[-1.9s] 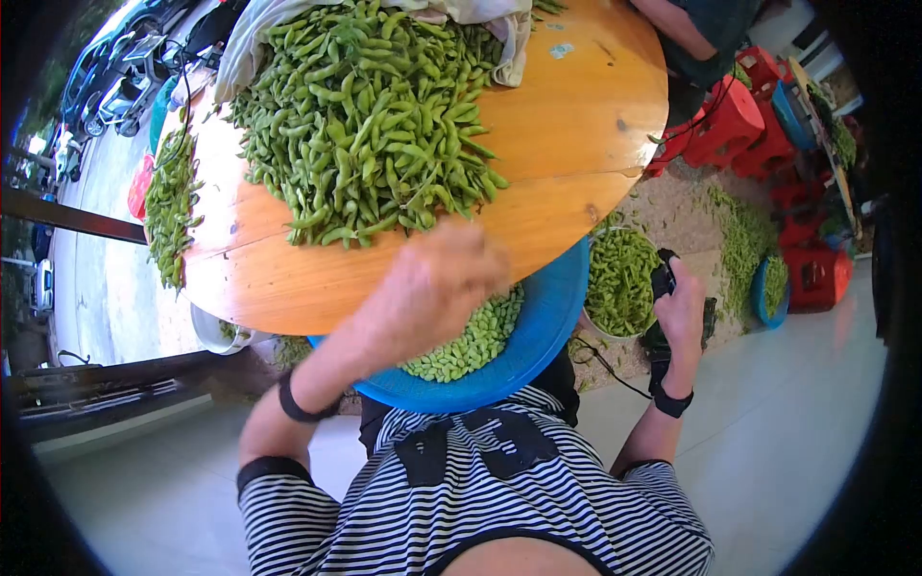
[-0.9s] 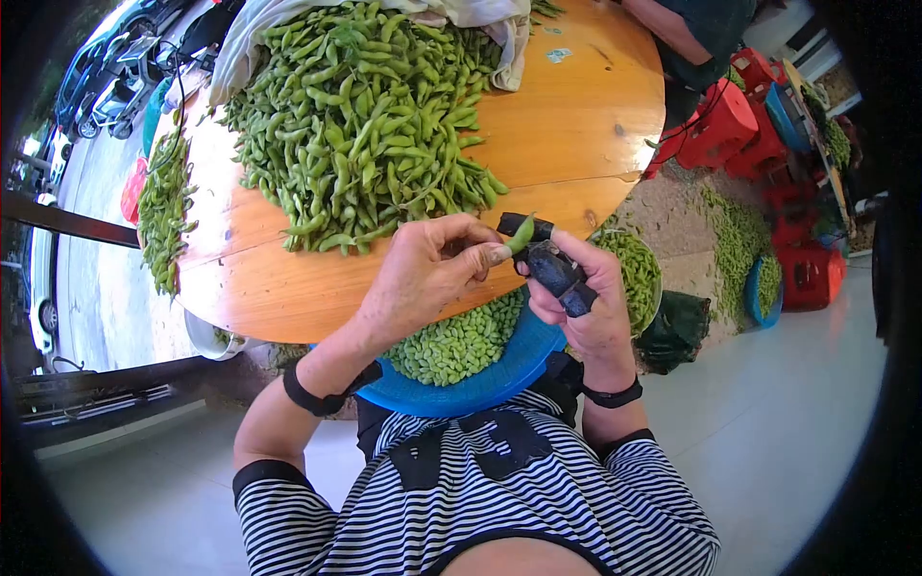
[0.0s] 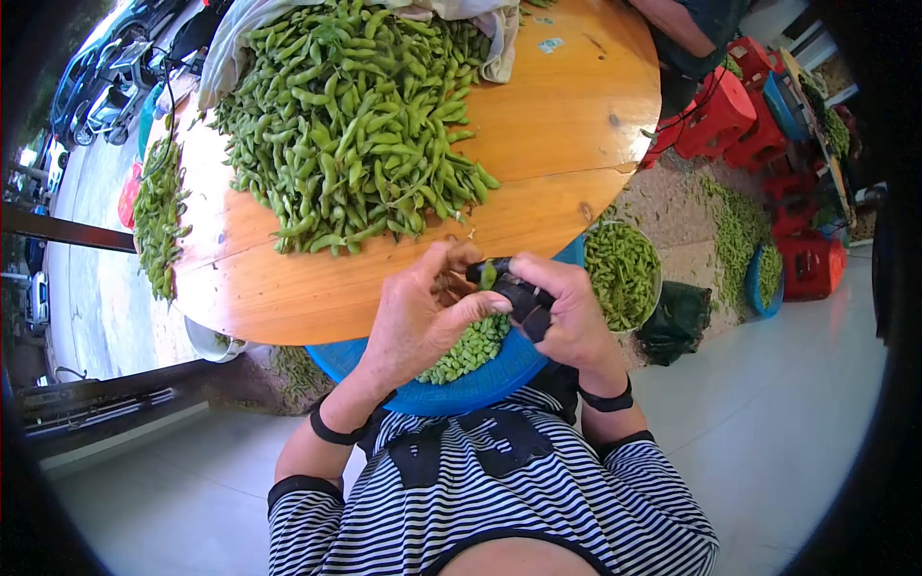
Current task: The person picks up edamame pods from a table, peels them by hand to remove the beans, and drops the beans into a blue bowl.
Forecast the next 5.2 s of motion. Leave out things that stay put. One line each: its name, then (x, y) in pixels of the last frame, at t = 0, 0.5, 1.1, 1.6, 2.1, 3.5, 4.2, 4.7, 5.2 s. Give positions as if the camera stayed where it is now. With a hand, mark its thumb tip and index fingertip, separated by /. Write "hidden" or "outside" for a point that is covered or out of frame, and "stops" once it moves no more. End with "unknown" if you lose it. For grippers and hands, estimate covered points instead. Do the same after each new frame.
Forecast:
green edamame pod: (487, 275) (472, 280) (475, 266) (484, 269) (625, 258) hidden hidden hidden hidden
green edamame pod: hidden hidden hidden hidden hidden (496, 294) (500, 294) (526, 307) hidden
left hand: (501, 289)/(477, 282) (462, 287)/(480, 273) (467, 274)/(487, 250) (470, 277)/(485, 285) (481, 287)/(498, 271) (473, 284)/(483, 303) (500, 295)/(496, 306) (521, 316)/(543, 278) (480, 217)/(496, 199)
right hand: (509, 306)/(499, 279) (498, 321)/(492, 288) (483, 312)/(493, 265) (512, 285)/(500, 284) (646, 282)/(645, 247) (526, 290)/(506, 295) (519, 321)/(514, 286) (559, 307)/(557, 282) (660, 295)/(658, 272)

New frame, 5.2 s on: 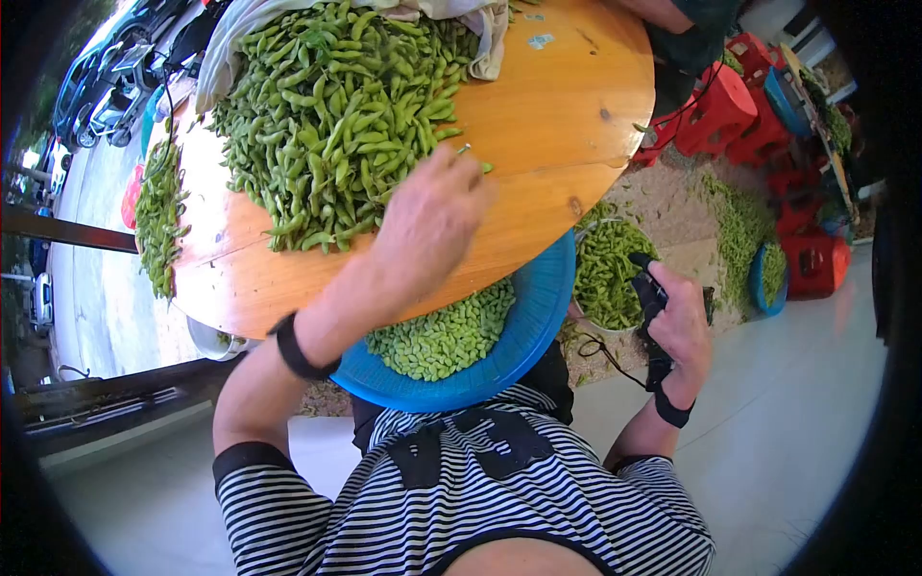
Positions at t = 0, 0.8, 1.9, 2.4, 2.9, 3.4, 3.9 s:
green edamame pod: (486, 168) (472, 261) (469, 283) (466, 273) (451, 276) (614, 283) hidden
left hand: (464, 214)/(480, 195) (460, 265)/(460, 273) (455, 284)/(458, 302) (449, 273)/(461, 266) (455, 283)/(456, 259) (474, 314)/(493, 306) (457, 183)/(457, 173)
right hand: (654, 292)/(651, 268) (491, 288)/(477, 263) (490, 294)/(481, 288) (501, 270)/(481, 265) (483, 289)/(470, 278) (655, 274)/(630, 257) (615, 258)/(606, 224)

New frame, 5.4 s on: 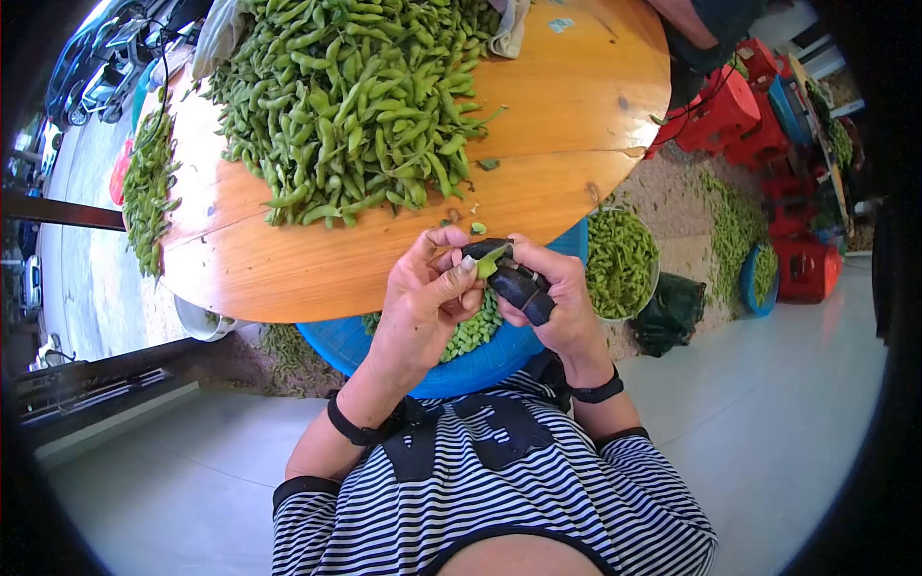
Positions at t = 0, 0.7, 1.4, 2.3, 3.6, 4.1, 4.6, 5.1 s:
green edamame pod: hidden hidden hidden (470, 235) (485, 293) (476, 289) (468, 290) (449, 295)
left hand: (475, 262)/(464, 240) (469, 276)/(481, 229) (473, 202)/(489, 188) (437, 262)/(433, 254) (481, 298)/(470, 299) (465, 294)/(458, 302) (458, 292)/(456, 291) (448, 293)/(470, 274)
right hand: (500, 292)/(499, 285) (494, 300)/(493, 263) (664, 288)/(657, 270) (604, 272)/(600, 249) (511, 315)/(496, 295) (495, 310)/(487, 293) (488, 309)/(478, 282) (471, 319)/(466, 283)

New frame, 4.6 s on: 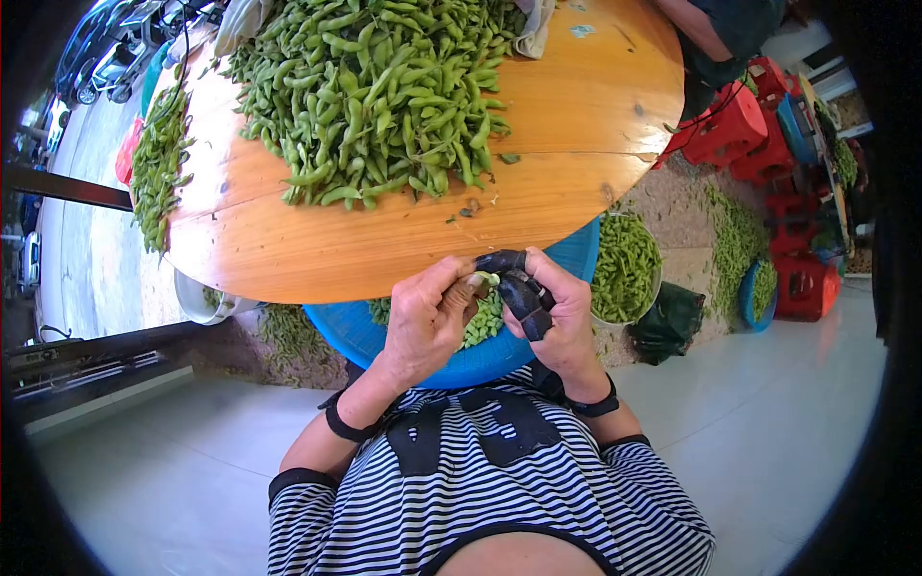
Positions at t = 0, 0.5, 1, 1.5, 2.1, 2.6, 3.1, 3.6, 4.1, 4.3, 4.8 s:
green edamame pod: (487, 278) (468, 281) (504, 278) (633, 253) hidden hidden hidden hidden hidden hidden hidden
green edamame pod: hidden hidden hidden hidden (519, 176) (496, 243) (494, 270) (472, 259) (482, 278) (591, 259) hidden
left hand: (476, 279)/(473, 279) (466, 280)/(490, 262) (470, 283)/(491, 273) (492, 333)/(512, 319) (497, 179)/(498, 163) (482, 261)/(476, 253) (501, 284)/(484, 286) (466, 264)/(475, 275) (464, 292)/(491, 285) (480, 312)/(509, 294) (447, 154)/(446, 126)
right hand: (506, 297)/(497, 270) (488, 307)/(487, 269) (522, 297)/(512, 265) (651, 276)/(652, 251) (585, 244)/(574, 225) (519, 271)/(510, 262) (513, 279)/(499, 258) (489, 284)/(485, 252) (502, 300)/(502, 268) (613, 262)/(601, 246) (658, 256)/(663, 236)

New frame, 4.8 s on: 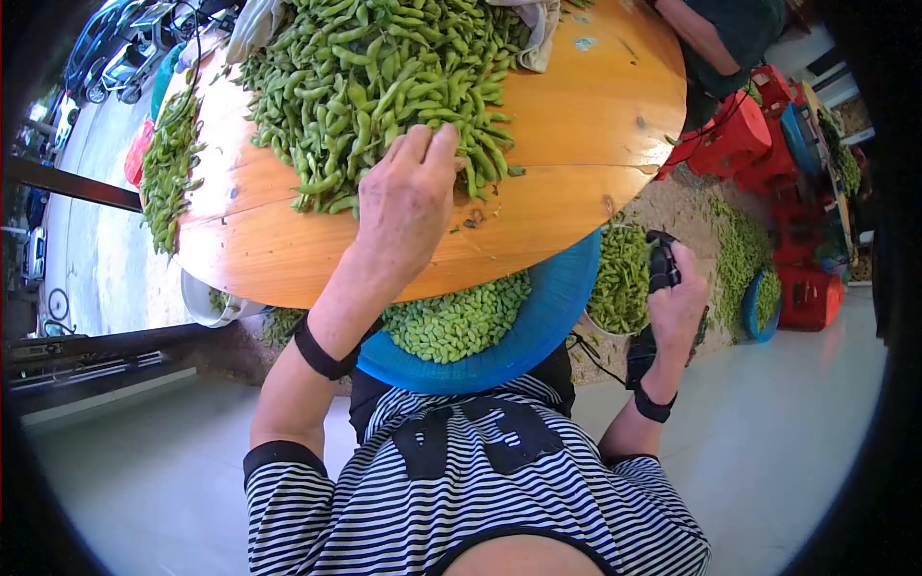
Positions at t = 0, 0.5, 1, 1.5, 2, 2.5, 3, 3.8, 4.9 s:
green edamame pod: hidden hidden (432, 238) (423, 239) (428, 230) (490, 271) (498, 284) (497, 270) (482, 279)
left hand: (451, 166)/(450, 140) (410, 206)/(418, 192) (381, 281)/(385, 264) (399, 257)/(400, 228) (409, 244)/(410, 219) (480, 288)/(479, 270) (481, 301)/(482, 290) (486, 285)/(483, 285) (473, 288)/(492, 272)
right hand: (657, 267)/(663, 247) (660, 268)/(659, 224) (549, 271)/(538, 241) (548, 286)/(534, 253) (532, 293)/(512, 260) (505, 298)/(498, 257) (523, 305)/(516, 287) (519, 323)/(506, 294) (504, 318)/(500, 286)

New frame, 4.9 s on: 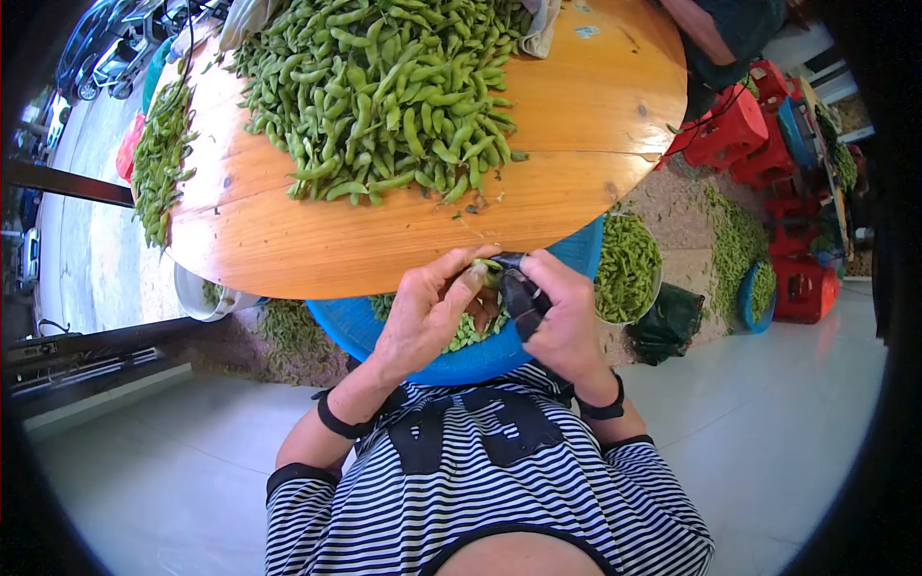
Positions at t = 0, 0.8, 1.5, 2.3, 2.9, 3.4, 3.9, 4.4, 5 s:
white cloth sack: (248, 20) (248, 20) (248, 20) (248, 20) outside (261, 21) stops
left hand: (478, 275)/(496, 259) (473, 277)/(495, 250) (302, 163)/(290, 143) (304, 113)/(307, 88) outside (234, 84)/(236, 86) (299, 173)/(306, 152) (241, 134)/(233, 111) (315, 144)/(322, 111)
right hand: (510, 306)/(505, 274) (499, 304)/(508, 278) (667, 260)/(666, 211) (608, 242)/(606, 213) (616, 244)/(613, 216) (603, 252)/(600, 232) (577, 260)/(566, 230) (565, 275)/(558, 245) (556, 274)/(541, 240)

